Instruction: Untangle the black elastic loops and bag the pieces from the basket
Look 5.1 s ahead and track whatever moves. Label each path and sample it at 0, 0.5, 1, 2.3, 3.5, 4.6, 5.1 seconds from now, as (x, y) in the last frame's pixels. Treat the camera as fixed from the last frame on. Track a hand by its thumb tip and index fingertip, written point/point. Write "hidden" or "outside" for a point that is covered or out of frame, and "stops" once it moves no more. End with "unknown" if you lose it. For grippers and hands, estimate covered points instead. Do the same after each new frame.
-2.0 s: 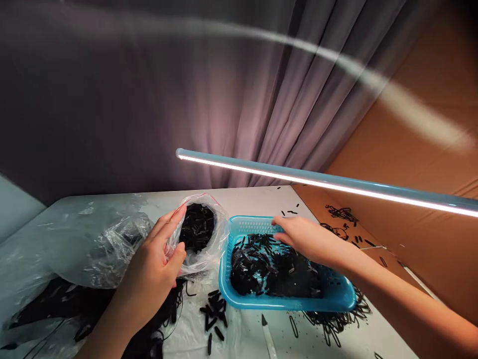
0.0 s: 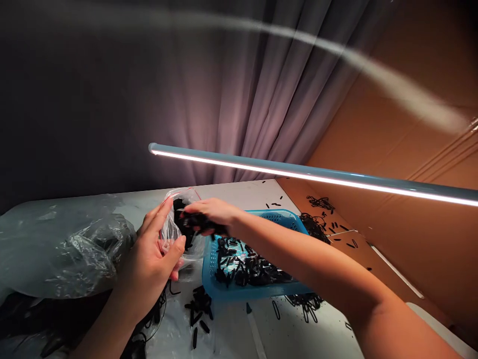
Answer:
clear zip bag of black pieces: (181, 229) (173, 224) (175, 226) (174, 227) (174, 227) (177, 229) (178, 224)
bunch of small black pieces: (196, 222) (177, 222) (183, 221) (179, 225) (178, 223) (180, 227) (179, 231)
left hand: (188, 236)/(175, 199) (177, 230)/(161, 193) (175, 228)/(160, 195) (174, 235)/(163, 197) (172, 234)/(163, 195) (179, 238)/(170, 197) (180, 235)/(169, 192)
right hand: (186, 210)/(186, 219) (206, 218)/(202, 225) (309, 247)/(303, 227) (310, 231)/(306, 220) (229, 284)/(217, 248) (246, 231)/(245, 236) (160, 224)/(174, 228)

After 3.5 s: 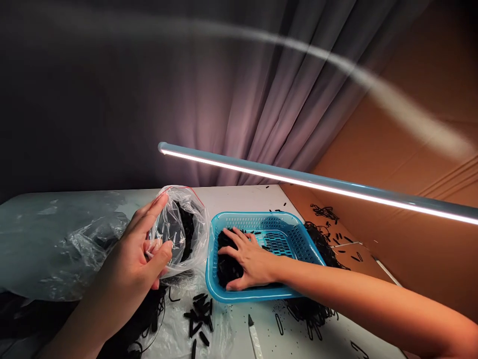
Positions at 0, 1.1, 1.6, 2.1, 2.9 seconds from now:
clear zip bag of black pieces: (180, 231) (183, 234) (184, 228) (169, 219) (175, 221)
bunch of small black pieces: (185, 227) (187, 232) (185, 236) (175, 233) (175, 220)
left hand: (178, 239)/(170, 197) (185, 243)/(177, 199) (186, 240)/(177, 194) (170, 225)/(151, 188) (174, 225)/(156, 192)
right hand: (231, 292)/(219, 253) (250, 238)/(249, 243) (164, 226)/(178, 232) unknown

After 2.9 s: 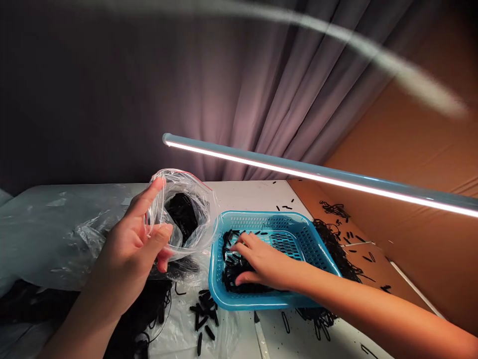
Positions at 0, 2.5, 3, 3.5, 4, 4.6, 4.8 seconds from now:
bunch of small black pieces: (181, 214) hidden (167, 217) (173, 215) (170, 215) (175, 214) (171, 217)
left hand: (180, 220)/(162, 185) (171, 224)/(156, 180) (167, 221)/(155, 183) (169, 220)/(156, 183) (169, 220)/(157, 184) (172, 223)/(160, 185) (175, 229)/(163, 188)

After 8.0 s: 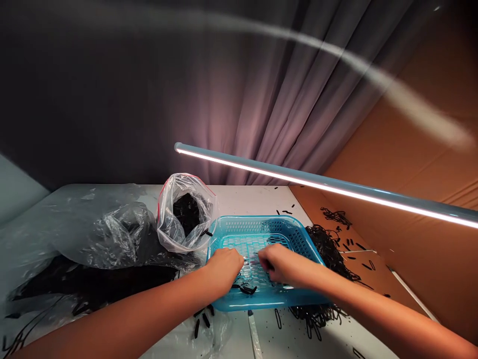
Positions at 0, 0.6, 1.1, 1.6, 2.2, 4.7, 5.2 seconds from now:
blue plastic basket: (265, 262) (265, 262) (265, 262) (265, 262) (265, 262) (282, 269) (283, 244)
clear zip bag of black pieces: (187, 213) (187, 213) (187, 213) (187, 213) (187, 213) hidden (153, 191)
bunch of small black pieces: (187, 212) (187, 212) (187, 212) (187, 212) (187, 212) hidden (155, 197)
left hand: (238, 277)/(239, 275) (202, 238)/(225, 245) (222, 276)/(227, 278) (229, 269)/(237, 269) (222, 230)/(232, 233) unknown
right hand: (274, 271)/(270, 273) (251, 258)/(245, 261) (254, 285)/(247, 286) (254, 258)/(245, 256) (238, 247)/(232, 250) (370, 325)/(370, 343) (332, 254)/(327, 242)

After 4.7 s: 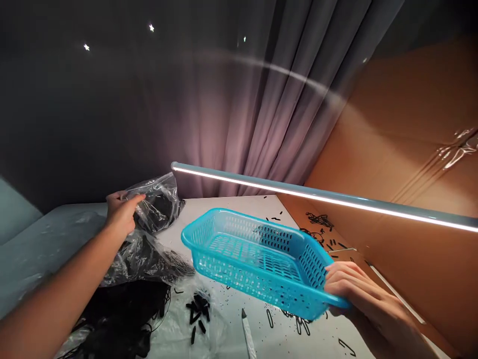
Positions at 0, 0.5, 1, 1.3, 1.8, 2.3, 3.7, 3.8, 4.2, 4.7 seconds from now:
blue plastic basket: (261, 261) (269, 246) (290, 237) (255, 215) (219, 236) (220, 238) (220, 241) (223, 241) (217, 216) (221, 222)
right hand: (332, 300)/(331, 314) (313, 252)/(307, 242) (331, 236)/(330, 237) (287, 210)/(280, 208) (273, 258)/(254, 259) (256, 285)/(242, 283) (211, 264)/(197, 253) (217, 249)/(207, 239) (256, 205)/(256, 195) (252, 217)/(255, 214)

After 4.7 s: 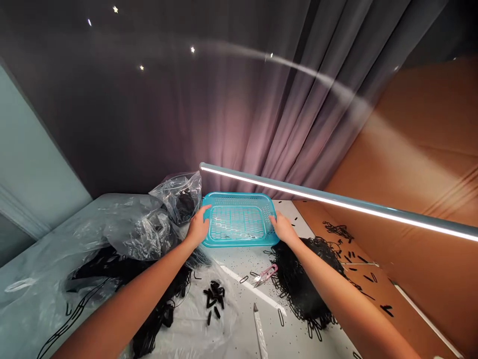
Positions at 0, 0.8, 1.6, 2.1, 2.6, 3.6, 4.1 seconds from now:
blue plastic basket: (239, 220) (242, 242) stops
white craft knife: (260, 333) (260, 333) (299, 355) (259, 341) (264, 334) (247, 337) (250, 357)
small bundle of black elastic loops: hidden (165, 320) (165, 322) (136, 281) (105, 258) (204, 338) (198, 338)
left hand: (213, 214)/(212, 208) (178, 253)/(176, 268) (159, 328)/(163, 335) (138, 273)/(139, 273) (112, 258)/(120, 255) (202, 333)/(198, 338) (189, 336)/(194, 338)
right hand: (268, 220)/(271, 218) (280, 262)/(281, 271) (259, 329)/(248, 332) (225, 323)/(225, 329) (231, 318)/(231, 322) (216, 331)/(216, 339) (216, 346)/(220, 354)

